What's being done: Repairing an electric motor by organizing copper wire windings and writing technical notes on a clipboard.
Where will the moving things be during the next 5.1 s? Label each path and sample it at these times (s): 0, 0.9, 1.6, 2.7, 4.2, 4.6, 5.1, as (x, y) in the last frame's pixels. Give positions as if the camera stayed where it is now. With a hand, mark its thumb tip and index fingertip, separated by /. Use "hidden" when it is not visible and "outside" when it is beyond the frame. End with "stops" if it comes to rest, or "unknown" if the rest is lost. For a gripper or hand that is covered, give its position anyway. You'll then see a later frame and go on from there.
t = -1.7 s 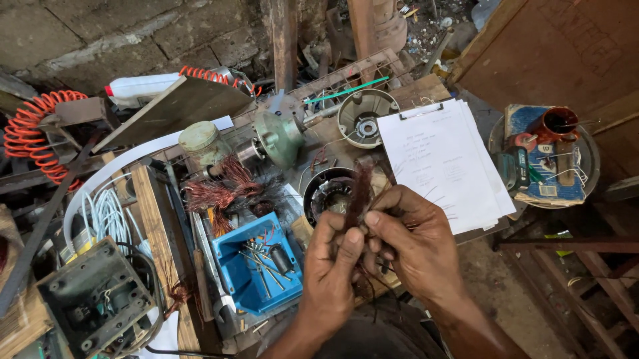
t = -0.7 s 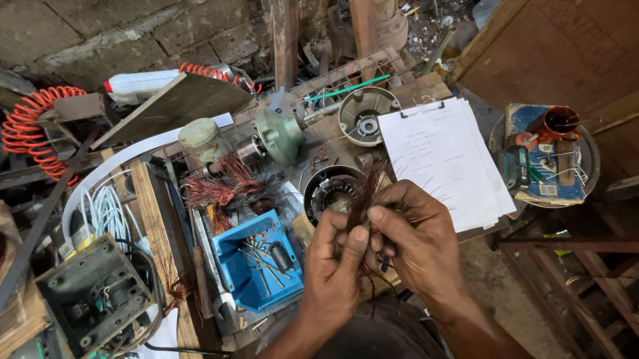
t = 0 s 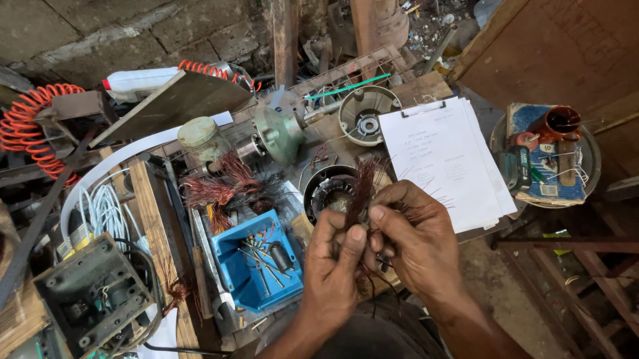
bundle of copper wire strands: (354, 211) (334, 209) (333, 210) (334, 209) (341, 206) (352, 234) (370, 242)
left hand: (360, 231)/(359, 231) (347, 226)/(354, 226) (348, 225)/(354, 226) (349, 226)/(354, 227) (356, 227)/(363, 223) (357, 259)/(365, 247) (368, 270)/(367, 273)
right hand: (374, 215)/(378, 207) (381, 223)/(391, 217) (384, 222)/(386, 210) (379, 214)/(381, 204) (383, 254)/(377, 237) (373, 262)/(359, 258) (389, 274)/(387, 263)

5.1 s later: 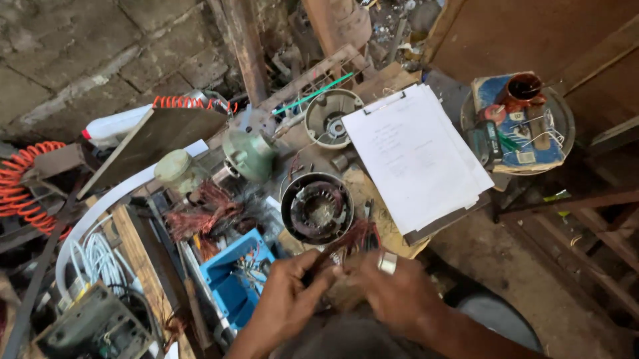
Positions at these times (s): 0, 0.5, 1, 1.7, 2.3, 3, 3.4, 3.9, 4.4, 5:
bundle of copper wire strands: (334, 252) (334, 258) (330, 247) (324, 224) (365, 229) (288, 228) (277, 229) (286, 240) (285, 241) (273, 237)
left hand: (334, 281)/(335, 284) (347, 278)/(350, 251) (343, 259)/(346, 258) (336, 243)/(343, 234) (373, 247)/(376, 239) (297, 245)/(305, 247) (288, 247)/(298, 245) (298, 257)/(305, 257) (296, 259)/(304, 255) (289, 253)/(295, 248)
right hand: (357, 281)/(353, 270) (361, 278)/(364, 284) (364, 268)/(354, 269) (379, 248)/(373, 253) (387, 230)/(380, 225) (308, 231)/(307, 226) (302, 233)/(304, 228) (301, 244)/(298, 234) (306, 245)/(308, 237) (308, 239)/(310, 234)

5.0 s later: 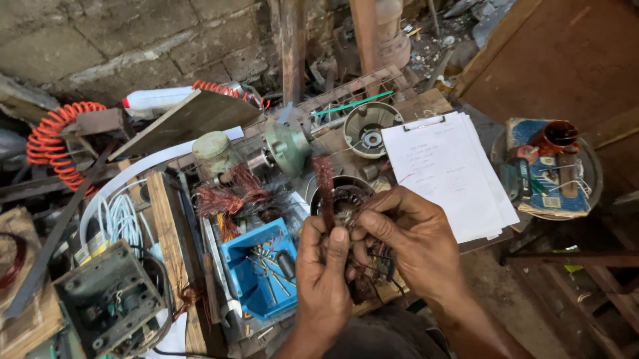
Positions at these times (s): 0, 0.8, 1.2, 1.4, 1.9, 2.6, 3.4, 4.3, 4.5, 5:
bundle of copper wire strands: (329, 214) (325, 212) (325, 209) (325, 210) (324, 210) (324, 211) (323, 211) (316, 214) (311, 209) (331, 233)
left hand: (342, 233)/(345, 230) (339, 229)/(342, 227) (338, 226)/(342, 227) (337, 226)/(342, 223) (336, 226)/(340, 226) (338, 227)/(345, 222) (336, 228)/(341, 225) (335, 230)/(336, 227) (330, 223)/(329, 232) (342, 253)/(348, 238)
right hand: (367, 222)/(368, 218) (365, 219)/(371, 206) (358, 214)/(361, 205) (358, 214)/(362, 206) (359, 214)/(363, 209) (357, 213)/(357, 204) (364, 212)/(367, 205) (362, 224)/(361, 214) (361, 236)/(394, 186) (357, 246)/(352, 264)

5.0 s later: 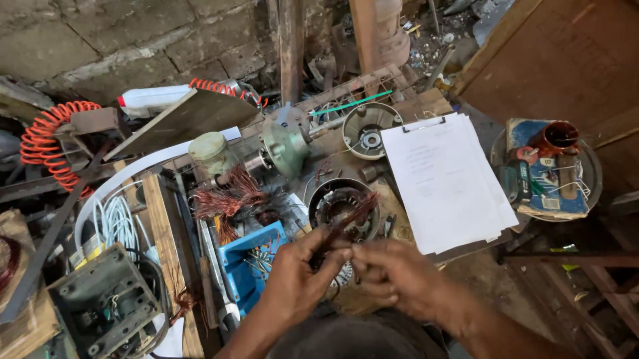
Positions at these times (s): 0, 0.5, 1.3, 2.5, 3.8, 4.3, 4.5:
bundle of copper wire strands: (332, 237) (332, 241) (331, 238) (362, 232) (351, 222) (335, 223) (332, 220)
left hand: (344, 258)/(350, 243) (341, 258)/(345, 248) (350, 258)/(346, 269) (362, 248)/(372, 248) (353, 238)/(365, 235) (348, 235)/(353, 235) (348, 235)/(354, 235)
right hand: (359, 251)/(353, 268) (358, 272)/(363, 284) (368, 273)/(365, 267) (370, 242)/(369, 238) (367, 233)/(368, 225) (359, 227)/(359, 225) (364, 227)/(365, 218)

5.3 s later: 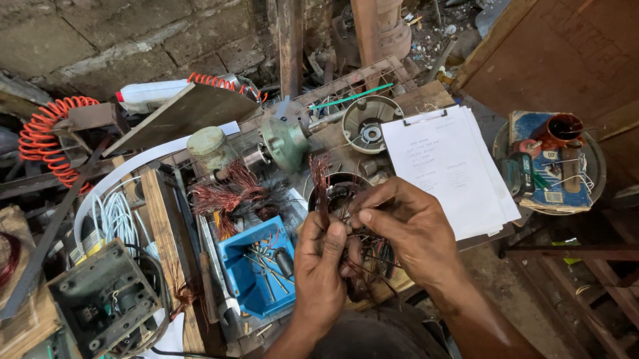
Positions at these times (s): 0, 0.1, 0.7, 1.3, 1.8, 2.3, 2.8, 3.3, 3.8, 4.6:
left hand: (338, 227)/(344, 232) (338, 226)/(343, 231) (340, 225)/(343, 231) (345, 224)/(355, 221) (342, 226)/(352, 222) (341, 228)/(348, 222) (340, 228)/(351, 221) (341, 230)/(350, 219) (339, 229)/(343, 223) (341, 228)/(349, 230)
right hand: (363, 220)/(371, 211) (363, 219)/(377, 207) (360, 220)/(368, 205) (364, 211)/(366, 195) (366, 211)/(368, 206) (367, 210)/(363, 188) (364, 208)/(363, 195) (367, 205)/(369, 196) (381, 209)/(381, 208) (355, 222)/(356, 211)

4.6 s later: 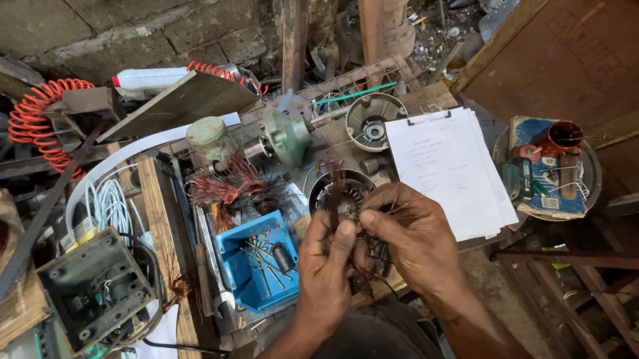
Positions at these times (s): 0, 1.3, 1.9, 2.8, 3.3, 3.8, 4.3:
bundle of copper wire strands: (334, 211) (342, 229) (343, 230) (337, 225) (352, 225) (366, 222) (367, 221)
left hand: (350, 225)/(357, 228) (359, 246)/(362, 245) (358, 253)/(360, 253) (356, 245)/(347, 258) (355, 240)/(368, 244) (373, 238)/(387, 230) (373, 236)/(386, 232)
right hand: (365, 220)/(365, 208) (378, 235)/(383, 249) (376, 258)/(376, 263) (382, 249)/(378, 259) (388, 231)/(385, 235) (380, 230)/(375, 223) (380, 227)/(378, 220)

